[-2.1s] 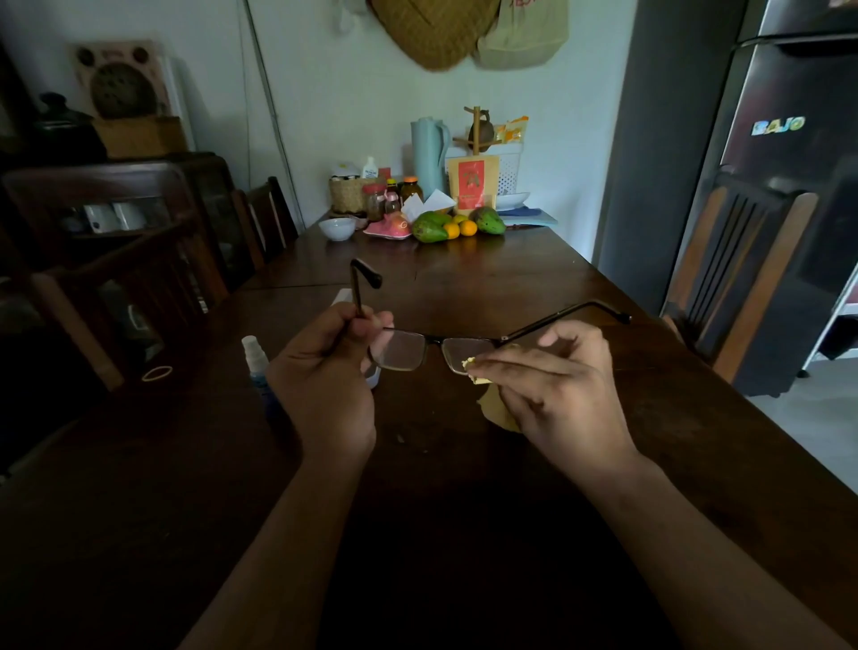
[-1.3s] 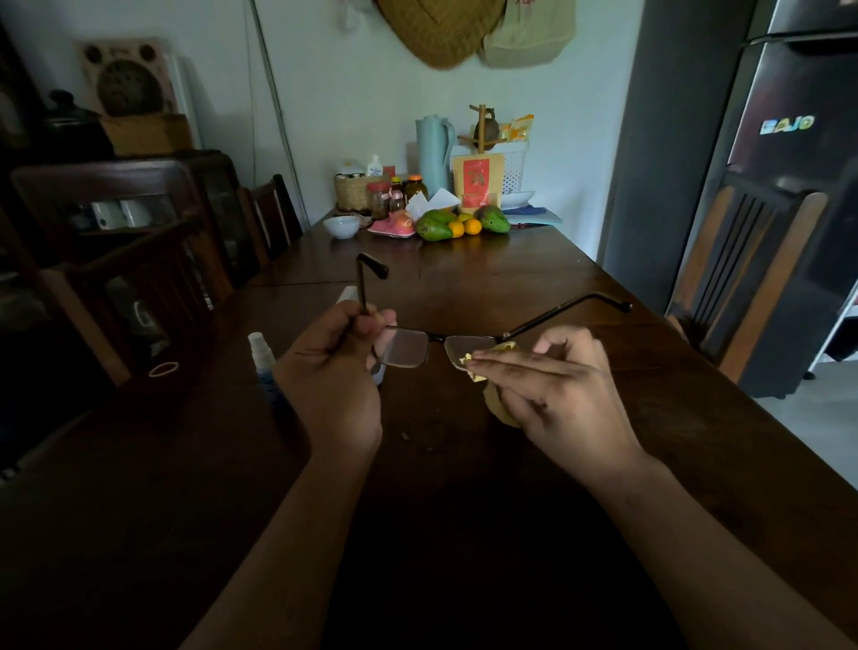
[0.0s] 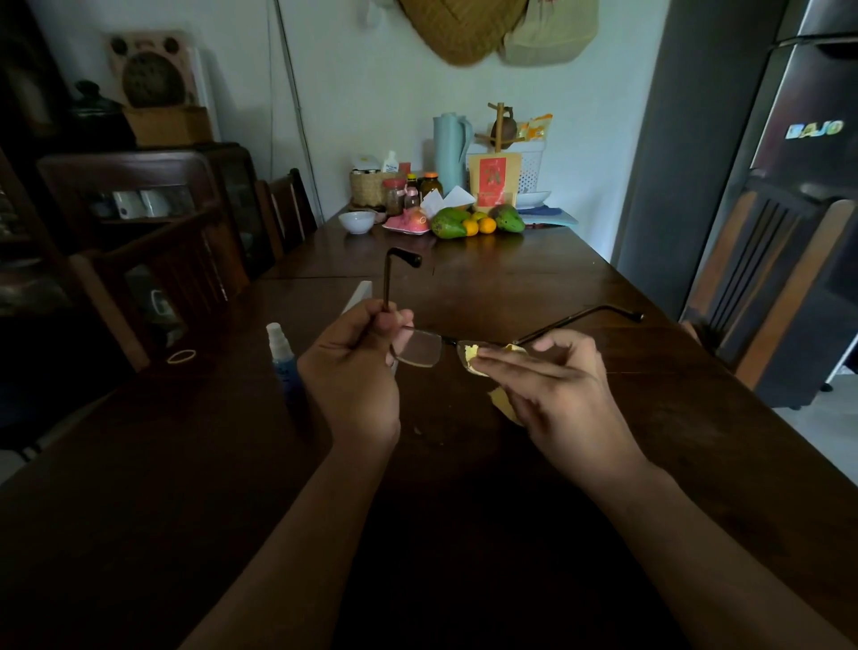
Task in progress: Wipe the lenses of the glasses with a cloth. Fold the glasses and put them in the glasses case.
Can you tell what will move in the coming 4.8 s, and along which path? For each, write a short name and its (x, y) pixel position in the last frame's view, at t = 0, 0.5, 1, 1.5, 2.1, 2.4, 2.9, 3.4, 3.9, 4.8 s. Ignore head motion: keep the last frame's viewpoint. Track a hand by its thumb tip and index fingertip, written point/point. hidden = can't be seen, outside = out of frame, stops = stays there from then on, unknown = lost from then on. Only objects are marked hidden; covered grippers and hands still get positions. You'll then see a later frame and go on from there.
dark-framed eyeglasses: (450, 344) (456, 347) (462, 363) (463, 365) (448, 377) (455, 387) (399, 382) (419, 412) stops
yellow cleaning cloth: (493, 379) (502, 389) (518, 414) (526, 421) (524, 425) (544, 413) (550, 397) (470, 317) (390, 308) (391, 337)
left hand: (392, 319)/(393, 308) (398, 320)/(403, 307) (412, 310)/(407, 302) (419, 313)/(428, 301) (436, 327)/(443, 303) (464, 343)/(474, 319) (479, 421)/(501, 417) (404, 345)/(419, 331) (377, 369)/(377, 347) (383, 375)/(386, 359)
right hand: (513, 389)/(479, 354) (505, 385)/(487, 356) (512, 383)/(509, 374) (512, 379)/(505, 380) (507, 396)/(498, 392) (536, 362)/(531, 357) (556, 341)/(549, 330) (442, 270)/(440, 269) (387, 289)/(393, 290) (423, 298)/(416, 294)

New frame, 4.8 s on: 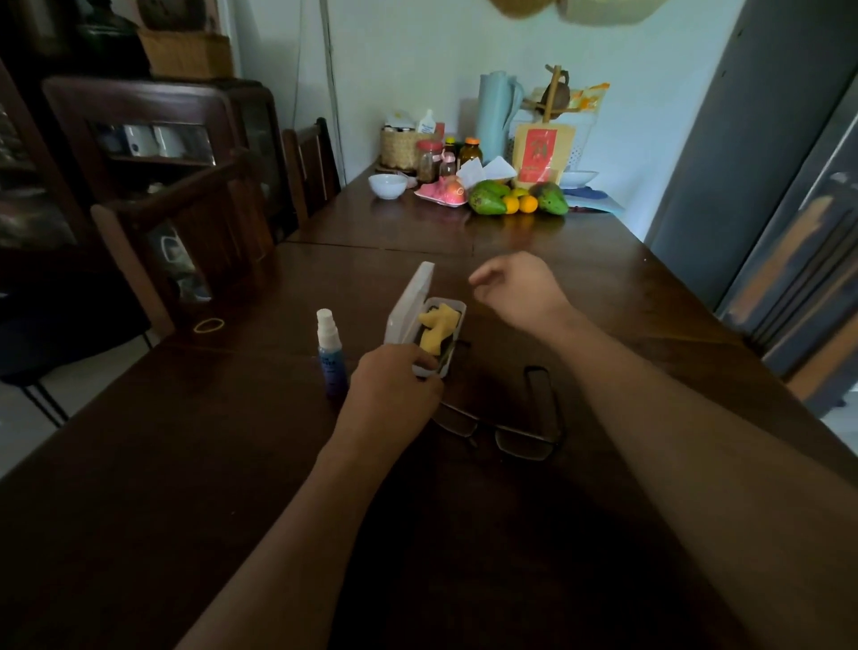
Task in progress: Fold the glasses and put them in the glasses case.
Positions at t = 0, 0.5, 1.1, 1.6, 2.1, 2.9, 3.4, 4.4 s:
dark-framed eyeglasses: (489, 428) (560, 436) (574, 443) (582, 447) (586, 455) (592, 464) (605, 464) (532, 377)
left hand: (436, 376)/(438, 358) (493, 390)/(498, 370) (496, 404)/(501, 387) (506, 403)/(516, 392) (513, 406)/(529, 398) (519, 418)/(536, 419) (529, 493)/(558, 433) (483, 363)/(471, 335)
right hand: (479, 290)/(469, 285) (591, 410)/(593, 384) (610, 400)/(615, 388) (607, 420)/(593, 416) (601, 428)/(587, 426) (604, 455)/(585, 428) (612, 441)/(592, 421) (527, 370)/(511, 362)

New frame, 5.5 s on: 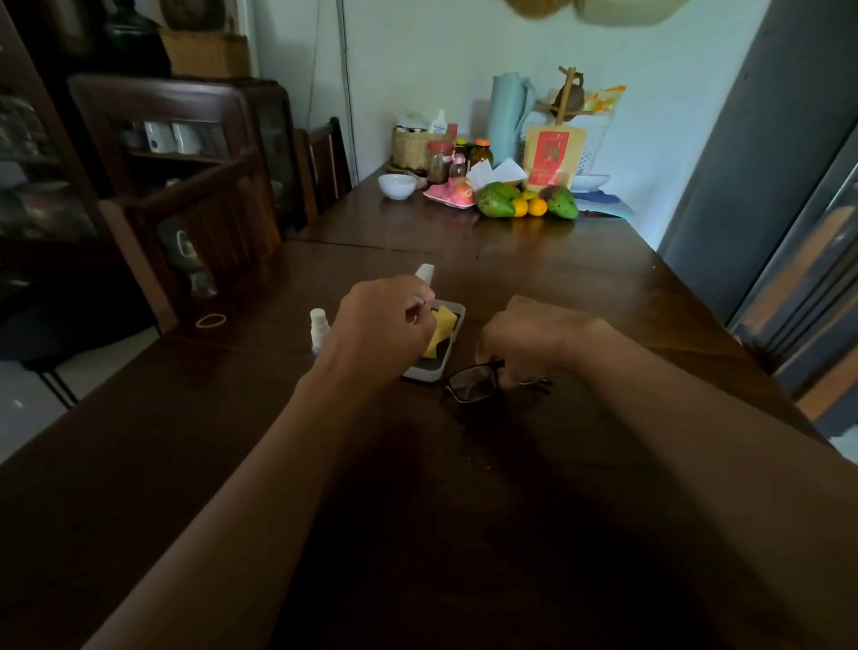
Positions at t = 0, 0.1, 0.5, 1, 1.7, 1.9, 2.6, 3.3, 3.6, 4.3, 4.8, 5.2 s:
dark-framed eyeglasses: (496, 377) (495, 377) (497, 333) (466, 344) (460, 353) (463, 353) (460, 360) (479, 362) (479, 362) hidden hidden hidden
translucent plastic glasses case: (432, 332) (432, 333) (428, 329) (453, 354) (447, 352) (451, 350) (452, 350) (472, 359) (479, 361) (487, 371) (481, 371) (476, 369)
left hand: (426, 304)/(432, 291) (425, 305)/(431, 289) (410, 332)/(398, 297) (404, 334)/(415, 301) (413, 331)/(415, 309) (413, 331)/(415, 306) (414, 330)/(419, 302) (429, 339)/(443, 309) (455, 361)/(455, 343) (472, 347)/(457, 353) (468, 349)/(465, 343) (452, 347)/(456, 338)
right hand: (497, 373)/(499, 369) (497, 376)/(502, 372) (513, 325)/(500, 331) (474, 341)/(470, 336) (467, 346)/(454, 343) (466, 340)/(456, 336) (469, 346)/(456, 341) (467, 301)/(472, 312) (476, 330)/(474, 325) (482, 353)/(479, 331) (487, 358)/(485, 335) (494, 359)/(501, 334)

